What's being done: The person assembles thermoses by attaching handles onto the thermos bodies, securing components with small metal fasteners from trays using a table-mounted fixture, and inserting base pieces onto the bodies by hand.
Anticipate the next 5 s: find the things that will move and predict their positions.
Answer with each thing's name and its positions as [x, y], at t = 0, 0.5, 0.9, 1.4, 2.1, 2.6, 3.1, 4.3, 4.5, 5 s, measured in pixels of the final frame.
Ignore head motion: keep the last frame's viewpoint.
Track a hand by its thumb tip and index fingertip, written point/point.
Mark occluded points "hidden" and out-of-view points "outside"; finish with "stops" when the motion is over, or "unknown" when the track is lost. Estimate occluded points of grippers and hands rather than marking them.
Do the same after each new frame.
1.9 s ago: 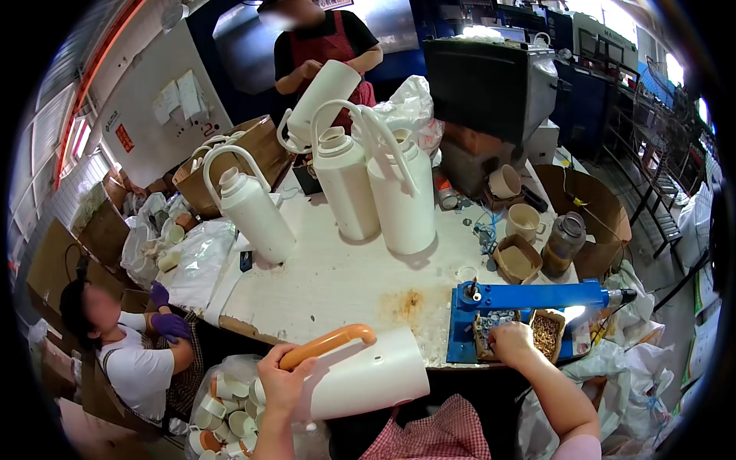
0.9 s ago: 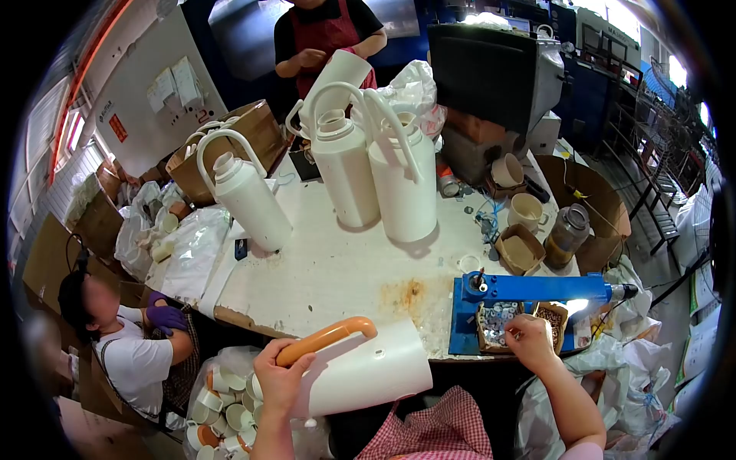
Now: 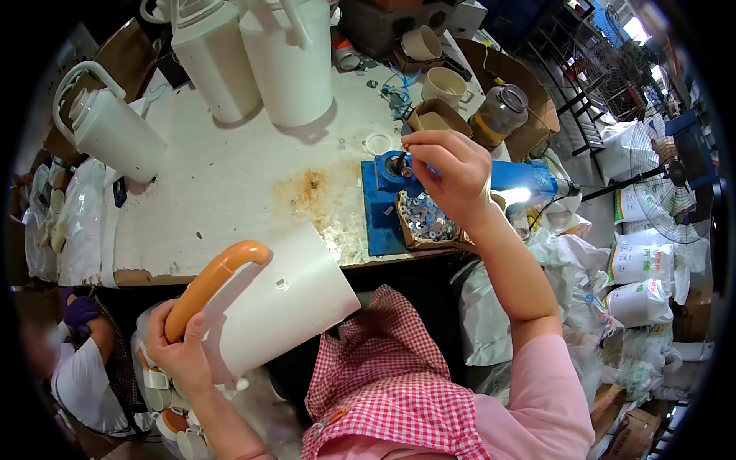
white thermos with orange handle: [270, 305] [250, 288] [416, 161] [412, 157] [418, 202] [418, 204] [427, 194] [268, 271] [390, 326] [512, 363]
left hand: [198, 311]/[178, 304] [151, 308]/[134, 299] [302, 130]/[273, 113] [300, 115]/[278, 105] [407, 119]/[386, 119] [420, 141]/[396, 132] [418, 146]/[393, 133] [261, 194]/[245, 176] [381, 325]/[361, 300] [424, 362]/[419, 327]
right hand: [416, 152]/[422, 154] [414, 213]/[408, 199] [464, 174]/[441, 157] [452, 162]/[431, 150] [443, 155]/[422, 150] [440, 156]/[423, 142] [446, 158]/[429, 147] [510, 287]/[511, 285] [547, 364]/[548, 364] [517, 395]/[509, 394]

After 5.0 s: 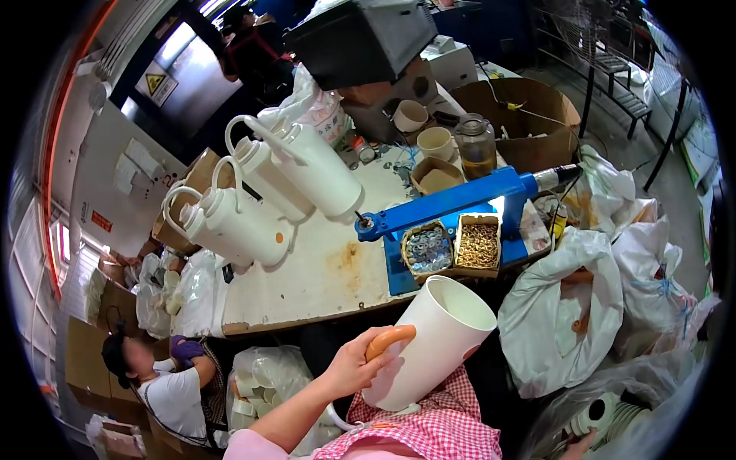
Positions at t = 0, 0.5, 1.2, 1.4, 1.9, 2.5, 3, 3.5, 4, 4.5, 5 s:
white thermos with orange handle: [425, 345] [419, 345] [376, 340] [373, 338] [358, 351] [208, 280] [207, 273] stops
white thermos body: [319, 170] [319, 170] [319, 170] [319, 170] [319, 170] [319, 170] [312, 168] [315, 330] [390, 373] [392, 371] [400, 372]
white round base piece: [595, 414] [620, 311] [440, 297] [427, 292] [428, 303] [249, 293] [256, 287] stops
left hand: [391, 358]/[392, 332] [369, 363]/[376, 337] [370, 383]/[367, 352] [370, 387]/[363, 356] [351, 384]/[341, 354] [234, 300]/[231, 296] [246, 137]/[249, 116] [178, 308]/[174, 316] [310, 348]/[309, 333] stops
right hand: [593, 429]/[587, 430] [625, 356]/[642, 319] [430, 333]/[433, 296] [414, 321]/[419, 291] [375, 250]/[363, 221] [435, 281]/[433, 275] [408, 316]/[405, 314] [390, 317]/[383, 312] [459, 331]/[466, 326] [469, 241]/[469, 237] [404, 227]/[402, 221]

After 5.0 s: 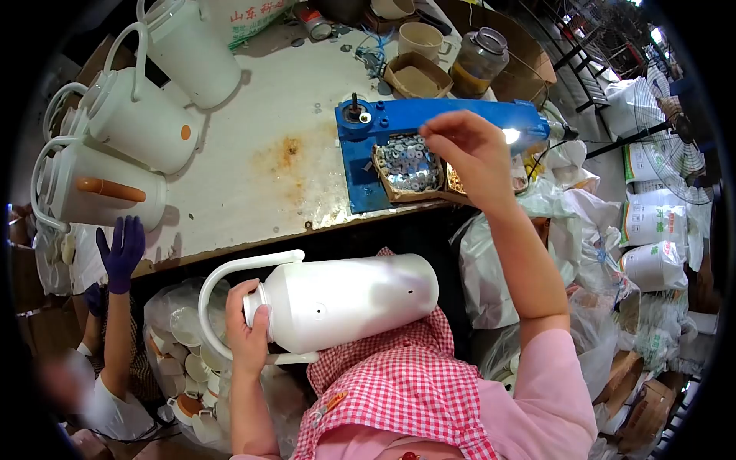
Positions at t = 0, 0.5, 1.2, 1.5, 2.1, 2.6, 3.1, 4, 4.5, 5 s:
white thermos body: [347, 302] [345, 301] [348, 299] [346, 302] [348, 302] [346, 301] [242, 266] [412, 128] [408, 130] [443, 126]
small brass rivet: [423, 131] [356, 90] [359, 94] [359, 94] [359, 94] hidden hidden hidden hidden hidden
small silver washer: hidden hidden hidden [404, 166] [408, 123] [349, 92] [350, 92] hidden hidden hidden
left hand: [264, 310]/[256, 285] [265, 310]/[254, 285] [266, 304]/[256, 282] [264, 309]/[253, 286] [265, 306]/[255, 284] [256, 298]/[254, 285] [138, 327]/[148, 309] [277, 106]/[294, 112] [282, 115]/[292, 117] [364, 91]/[360, 71]
right hand: [431, 137]/[432, 128] [357, 92]/[357, 80] [416, 173]/[414, 168] [407, 168]/[411, 166] [411, 127]/[413, 119] [366, 99]/[360, 92] [314, 251]/[303, 230] [515, 120]/[506, 108] [504, 119]/[495, 110] [547, 242]/[540, 240]

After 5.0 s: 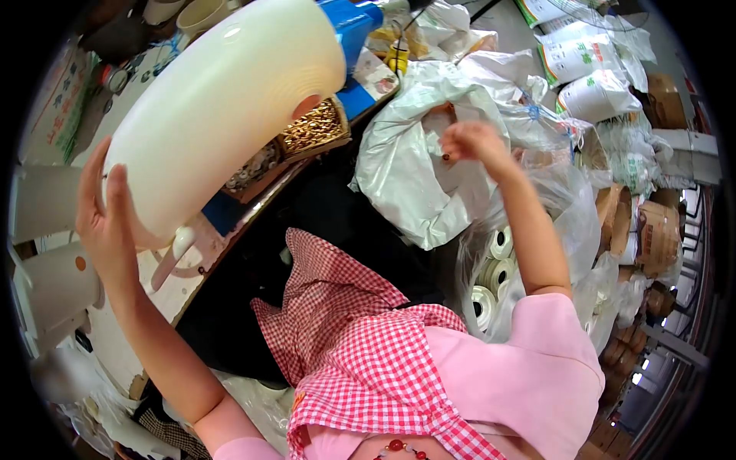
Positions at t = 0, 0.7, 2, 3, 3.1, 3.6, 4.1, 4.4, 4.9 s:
white thermos body: [219, 109] [212, 112] [149, 192] [151, 210] [146, 209] [134, 212] [134, 218] [143, 194] [202, 122]
orange curved handle: hidden [454, 147] [150, 203] [99, 179] [97, 183] [100, 182] [90, 183] [100, 130] [144, 55]
left hand: [116, 164]/[108, 141] [104, 171]/[103, 147] [119, 191]/[94, 174] [125, 190]/[101, 178] [125, 190]/[100, 178] [122, 190]/[91, 175] [118, 202]/[84, 181] [121, 197]/[87, 175] [111, 108]/[101, 117]
right hand: [455, 132]/[445, 132] [442, 156]/[446, 152] [61, 194]/[90, 175] [84, 187]/[92, 159] [85, 190]/[92, 164] [87, 188]/[97, 162] [77, 195]/[91, 166] unknown

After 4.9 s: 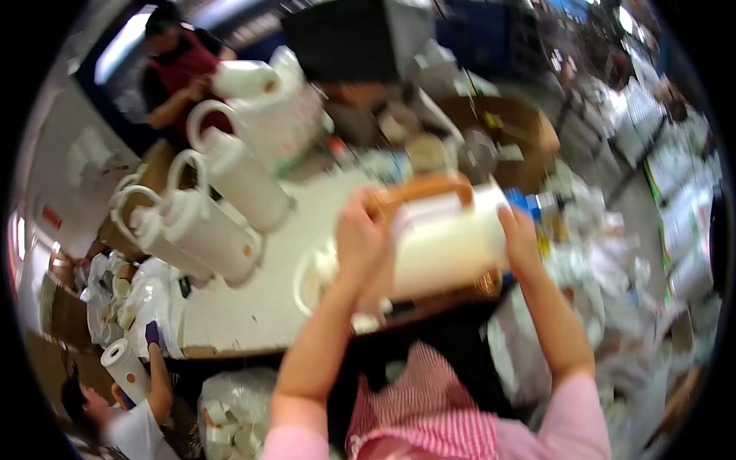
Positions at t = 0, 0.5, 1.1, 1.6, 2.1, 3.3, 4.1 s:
white thermos body: [435, 244] [370, 250] [306, 339] stops
orange curved handle: [423, 187] [321, 190] [249, 319] [255, 328] stops
small brass rivet: hidden hidden [472, 261] [372, 228] [372, 230] [391, 215] hidden
small silver washer: hidden hidden hidden hidden hidden [420, 269] [363, 230]
left hand: [396, 202]/[382, 199] [300, 217]/[289, 216] [237, 345]/[232, 346] [249, 351]/[237, 351] stops
right hand: [500, 208]/[488, 213] [529, 234]/[520, 245] [478, 265]/[479, 263] [369, 231]/[366, 222] [368, 234]/[362, 225] [421, 269]/[422, 266] [374, 232]/[373, 233]

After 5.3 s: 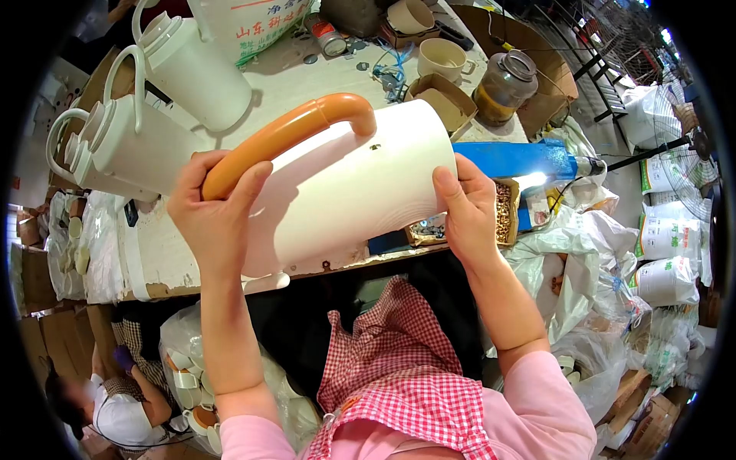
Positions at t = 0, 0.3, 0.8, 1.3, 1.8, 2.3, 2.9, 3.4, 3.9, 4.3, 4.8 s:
white thermos body: [343, 190] [351, 196] [365, 207] [372, 204] [370, 192] [395, 193] [284, 257] [463, 341] [463, 359] [442, 368] [418, 370]
orange curved handle: [287, 131] [329, 110] [336, 116] [357, 129] [358, 136] [365, 137] [184, 277] [427, 366] [411, 383] [406, 396] [398, 395]
white round base piece: hidden hidden hidden hidden hidden hidden hidden [555, 367] [587, 331] [513, 332] [498, 327]
left hand: [264, 161]/[237, 158] [327, 124]/[291, 124] [368, 123]/[342, 124] [389, 142]/[362, 134] [379, 147]/[353, 132] [379, 148]/[358, 138] [233, 199]/[229, 183] [436, 365]/[433, 342] [416, 398]/[413, 369] [410, 415]/[408, 390] [399, 416]/[395, 390]
right hand: [440, 166]/[421, 158] [440, 167]/[412, 162] [435, 163]/[413, 159] [437, 163]/[414, 158] [430, 160]/[408, 153] [431, 163]/[414, 165] [573, 329]/[582, 326] [555, 360]/[562, 352] [586, 371]/[601, 336] [506, 374]/[526, 334] [496, 374]/[511, 327]

